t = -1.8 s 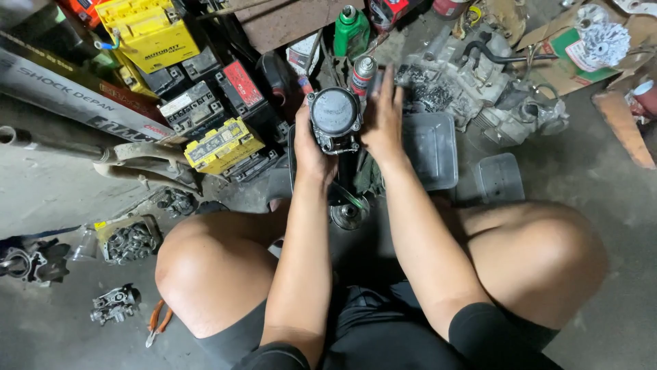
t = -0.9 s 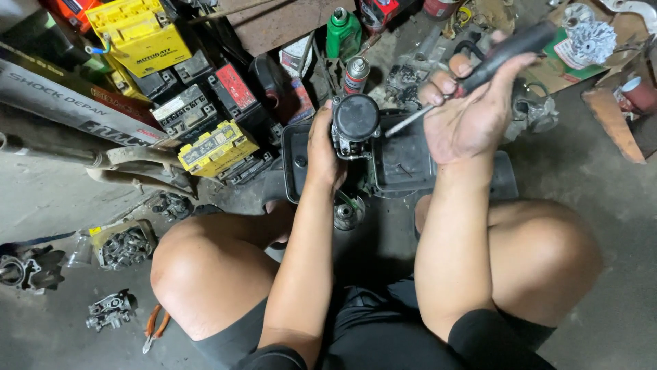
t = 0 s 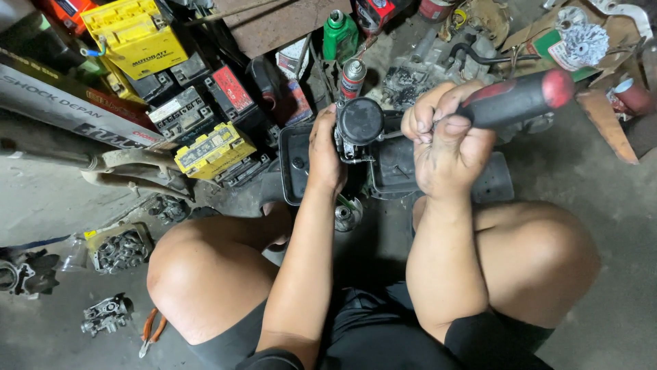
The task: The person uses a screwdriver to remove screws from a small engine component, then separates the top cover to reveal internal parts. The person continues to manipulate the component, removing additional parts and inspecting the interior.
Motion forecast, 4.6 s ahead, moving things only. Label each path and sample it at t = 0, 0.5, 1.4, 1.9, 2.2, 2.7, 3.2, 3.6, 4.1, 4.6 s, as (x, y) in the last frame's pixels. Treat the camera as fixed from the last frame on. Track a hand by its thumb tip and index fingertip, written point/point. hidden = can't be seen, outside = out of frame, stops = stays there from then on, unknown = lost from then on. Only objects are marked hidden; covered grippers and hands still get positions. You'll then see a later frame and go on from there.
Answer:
carburetor with round black cap: (360, 128) (361, 131) (364, 138) (367, 142) (364, 143) stops
screwdriver with black and red handle: (485, 108) (452, 111) (428, 123) (439, 144) (434, 143) (459, 152) (461, 157) (462, 158) (459, 170) (453, 148)
left hand: (332, 113)/(343, 107) (333, 114)/(342, 107) (336, 121)/(339, 112) (348, 118)/(352, 114) (340, 124)/(346, 114) stops
right hand: (465, 116)/(443, 113) (430, 125)/(409, 118) (409, 137)/(468, 105) (493, 181)/(468, 129) (462, 155)/(439, 131) (527, 165)/(463, 142) (501, 150)/(455, 156) (510, 157)/(456, 153) (494, 177)/(444, 181) (529, 150)/(447, 139)

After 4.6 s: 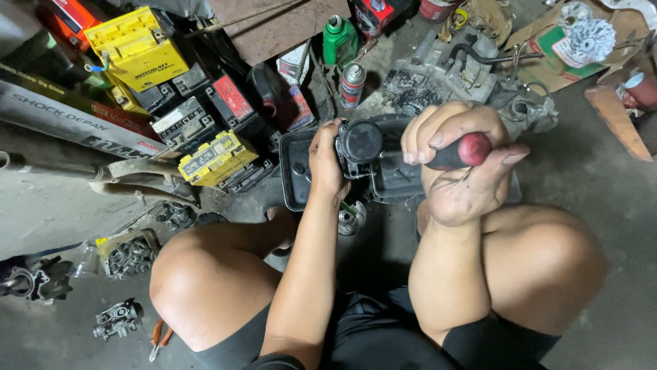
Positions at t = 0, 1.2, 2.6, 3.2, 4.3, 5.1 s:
carburetor with round black cap: (360, 147) (351, 143) (349, 139) (354, 142) stops
screwdriver with black and red handle: (445, 153) (410, 134) (413, 130) (417, 122) (419, 135) (423, 134)
left hand: (336, 126)/(345, 119) (328, 124)/(335, 122) (325, 120)/(330, 114) (331, 120)/(337, 119) stops
right hand: (520, 154)/(439, 143) (397, 147)/(430, 117) (398, 135)/(437, 99) (438, 133)/(445, 92) (397, 139)/(449, 96) (415, 158)/(459, 108)

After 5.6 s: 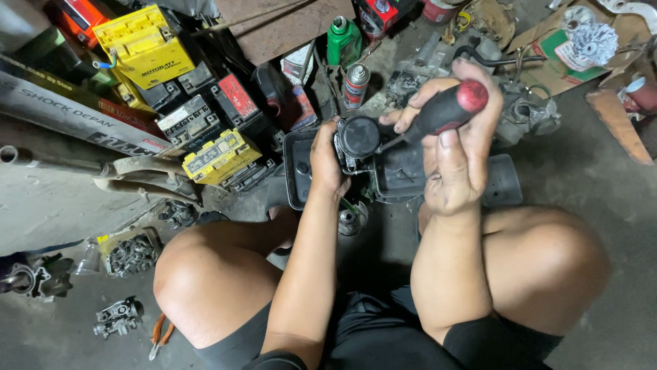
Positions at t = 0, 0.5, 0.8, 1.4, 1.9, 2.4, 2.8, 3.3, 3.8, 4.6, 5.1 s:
carburetor with round black cap: (358, 142) (359, 142) (358, 143) (356, 142) (357, 143) (357, 142) (351, 140) (347, 139) (344, 135) (340, 133) (311, 127)
screwdriver with black and red handle: (429, 119) (422, 125) (414, 120) (393, 120) (400, 102) (433, 95) (398, 109) (393, 109) (398, 104) (398, 105) (373, 105)
left hand: (336, 122)/(341, 116) (337, 122)/(344, 116) (338, 121)/(343, 119) (336, 120)/(342, 118) (337, 119)/(343, 120) (336, 120)/(344, 120) (333, 121)/(339, 121) (326, 119)/(332, 117) (319, 118)/(322, 113) (312, 117)/(316, 113) (283, 104)/(294, 104)
right hand: (447, 135)/(460, 69) (411, 142)/(428, 110) (436, 138)/(387, 118) (382, 140)/(377, 117) (389, 124)/(385, 96) (422, 122)/(409, 81) (369, 154)/(383, 126) (368, 147)/(371, 131) (372, 143)/(377, 130) (369, 130)/(378, 123) (358, 140)/(368, 131)

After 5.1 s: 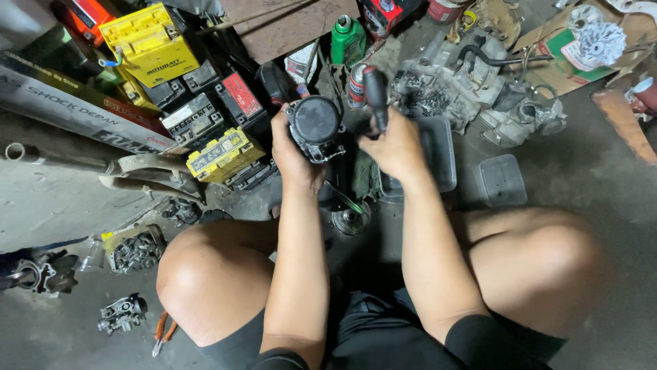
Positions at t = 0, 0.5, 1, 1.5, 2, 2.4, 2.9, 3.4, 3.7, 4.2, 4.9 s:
carburetor with round black cap: (315, 127) (333, 139) (386, 156) (391, 163) (387, 157) (383, 156) (383, 158) (382, 156) (385, 158) (385, 158) (383, 152)
screwdriver with black and red handle: (378, 106) (384, 93) (496, 127) (479, 126) (447, 127) (436, 128) (428, 131) (439, 118) (440, 122) (422, 112) (429, 115)
left hand: (288, 104)/(299, 104) (307, 108)/(319, 108) (367, 125)/(372, 120) (378, 132)/(379, 126) (371, 122)/(374, 127) (368, 121)/(373, 128) (367, 130)/(373, 128) (360, 132)/(365, 130) (363, 131)/(367, 131) (363, 133)/(368, 135) (366, 142)/(367, 129)
right hand: (362, 140)/(372, 132) (375, 107)/(377, 106) (485, 137)/(455, 125) (463, 136)/(441, 124) (410, 133)/(408, 108) (394, 131)/(413, 115) (388, 137)/(401, 125) (414, 133)/(431, 100) (421, 140)/(430, 111) (397, 125)/(458, 67) (408, 125)/(473, 108)

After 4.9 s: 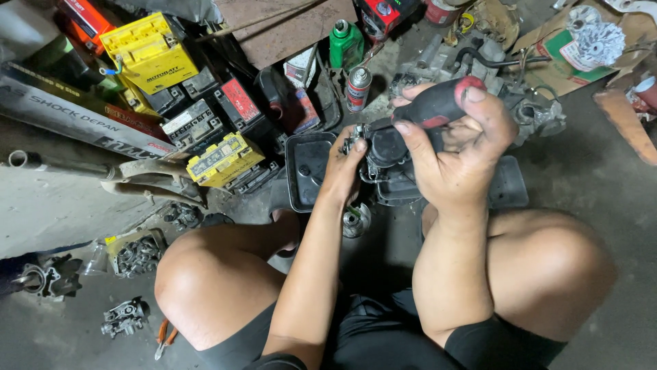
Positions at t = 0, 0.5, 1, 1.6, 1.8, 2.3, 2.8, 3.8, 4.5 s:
screwdriver with black and red handle: (421, 111) (411, 120) (414, 123) (423, 112) (421, 119) (425, 117) (424, 113) (412, 108) (404, 100)
left hand: (364, 141)/(365, 128) (371, 149)/(367, 132) (382, 148)/(368, 136) (377, 144)/(363, 135) (375, 143)/(362, 135) (373, 143)/(359, 137) (373, 146)/(358, 139) (365, 140)/(351, 129) (367, 139)/(352, 130)
right hand: (402, 122)/(464, 103) (394, 131)/(455, 115) (394, 130)/(459, 115) (416, 119)/(467, 82) (414, 128)/(463, 115) (415, 127)/(475, 81) (424, 124)/(486, 71) (400, 108)/(455, 67) (412, 110)/(443, 53)

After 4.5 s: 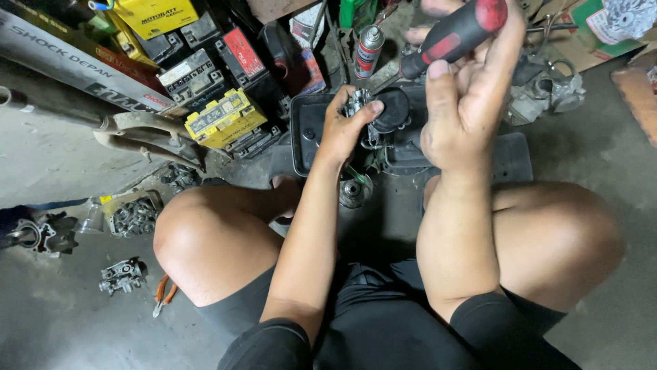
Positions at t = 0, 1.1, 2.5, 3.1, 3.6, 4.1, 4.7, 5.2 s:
carburetor with round black cap: (381, 112) (381, 111) (370, 107) stops
screwdriver with black and red handle: (431, 49) (432, 47) (406, 56) (404, 60) (404, 58) (414, 63) (407, 67) (403, 69)
left hand: (377, 104)/(361, 94) (379, 103)/(364, 100) (394, 112)/(364, 98) (392, 110)/(361, 95) (392, 109)/(361, 96) (381, 101)/(361, 85) (384, 104)/(360, 83) (380, 107)/(349, 70)
right hand: (439, 61)/outside (413, 64)/(430, 15) (395, 98)/(406, 76) (393, 95)/(404, 83) (393, 100)/(404, 80) (393, 95)/(409, 78) (386, 89)/(399, 82) (383, 96)/(394, 88)

